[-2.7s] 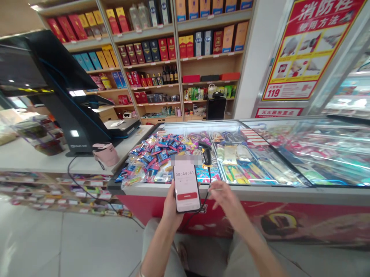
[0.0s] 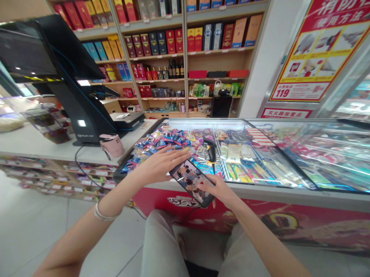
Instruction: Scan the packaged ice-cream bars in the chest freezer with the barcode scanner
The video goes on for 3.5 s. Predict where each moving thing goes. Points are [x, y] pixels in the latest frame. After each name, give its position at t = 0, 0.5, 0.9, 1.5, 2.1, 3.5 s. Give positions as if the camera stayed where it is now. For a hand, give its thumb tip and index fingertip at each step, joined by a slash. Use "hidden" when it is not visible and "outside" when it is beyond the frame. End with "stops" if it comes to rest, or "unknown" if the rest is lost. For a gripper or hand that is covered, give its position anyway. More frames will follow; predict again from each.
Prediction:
black smartphone: [193, 182] [181, 166] [179, 166] [183, 169] [183, 172] [138, 123]
left hand: [173, 172]/[192, 155] [165, 168]/[180, 151] [165, 168]/[178, 150] [165, 170]/[178, 150] [166, 173]/[177, 153] [129, 126]/[127, 124]
right hand: [196, 185]/[194, 183] [187, 169]/[187, 170] [185, 167]/[186, 170] [187, 171]/[189, 170] [188, 175]/[188, 172] unknown

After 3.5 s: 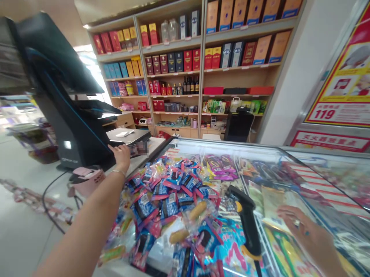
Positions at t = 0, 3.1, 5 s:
black and yellow barcode scanner: [246, 215] [260, 228] [253, 241]
blue and pink snack packet: hidden [184, 178] [184, 195]
left hand: [125, 151]/[124, 147] [189, 175]/[190, 169] [185, 179]/[189, 171]

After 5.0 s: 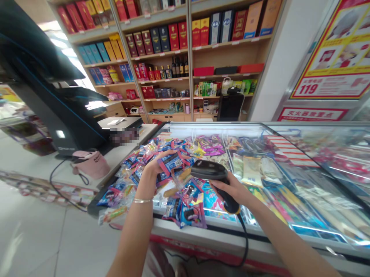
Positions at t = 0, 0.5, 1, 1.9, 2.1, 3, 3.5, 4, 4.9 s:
black and yellow barcode scanner: [217, 180] [217, 179] [216, 179] [264, 184] [334, 208] outside outside [330, 207] [215, 172]
blue and pink snack packet: [172, 163] hidden hidden hidden [232, 169] [305, 185] [311, 189] stops
right hand: [211, 182]/[217, 192] [210, 182]/[217, 192] [209, 183]/[218, 195] [255, 180]/[252, 183] [323, 199]/[314, 201] outside outside unknown

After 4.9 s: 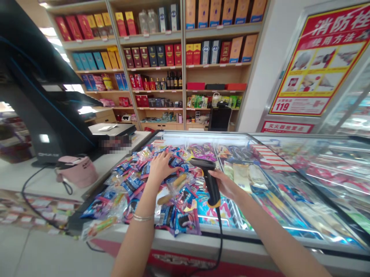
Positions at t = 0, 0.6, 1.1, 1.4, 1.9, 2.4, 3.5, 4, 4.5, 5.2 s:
black and yellow barcode scanner: [209, 176] [214, 177] [213, 176] [213, 176] [213, 176] [213, 175] outside [365, 215] [346, 208] [210, 173]
blue and pink snack packet: [174, 162] [171, 159] [174, 156] [175, 156] [176, 156] [177, 156] [267, 189] [273, 188] [280, 193] [280, 193]
left hand: [178, 166]/[172, 157] [173, 163]/[168, 153] [174, 158]/[172, 148] [174, 158]/[172, 148] [177, 159]/[175, 148] [176, 160]/[176, 149] [270, 196]/[272, 183] [279, 197]/[279, 185] [246, 170]/[246, 161] [165, 154]/[156, 151]
right hand: [208, 171]/[205, 173] [216, 173]/[209, 173] [213, 173]/[203, 171] [214, 173]/[203, 172] [213, 174]/[204, 172] [213, 173]/[204, 171] [355, 207]/[360, 211] [344, 205]/[350, 211] [327, 199]/[330, 202] [203, 170]/[204, 175]

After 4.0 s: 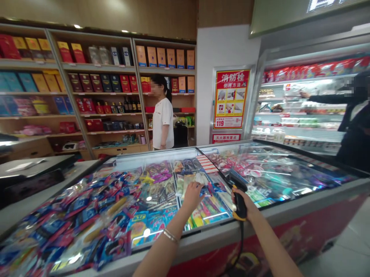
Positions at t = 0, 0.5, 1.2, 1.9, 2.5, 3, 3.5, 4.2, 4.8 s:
black and yellow barcode scanner: [239, 192] [225, 190] [146, 191] [150, 191] [146, 194] stops
blue and pink snack packet: hidden hidden [105, 182] [116, 181] [118, 180] [118, 180] [118, 181] stops
left hand: [204, 195]/[204, 186] [174, 180]/[175, 173] [105, 183]/[96, 182] [118, 187]/[114, 174] [119, 188]/[123, 174] [119, 188]/[124, 175] [122, 183]/[123, 174] stops
right hand: [231, 189]/[234, 192] [218, 188]/[221, 189] [140, 190]/[142, 194] [142, 190]/[145, 193] [138, 192]/[141, 195] stops

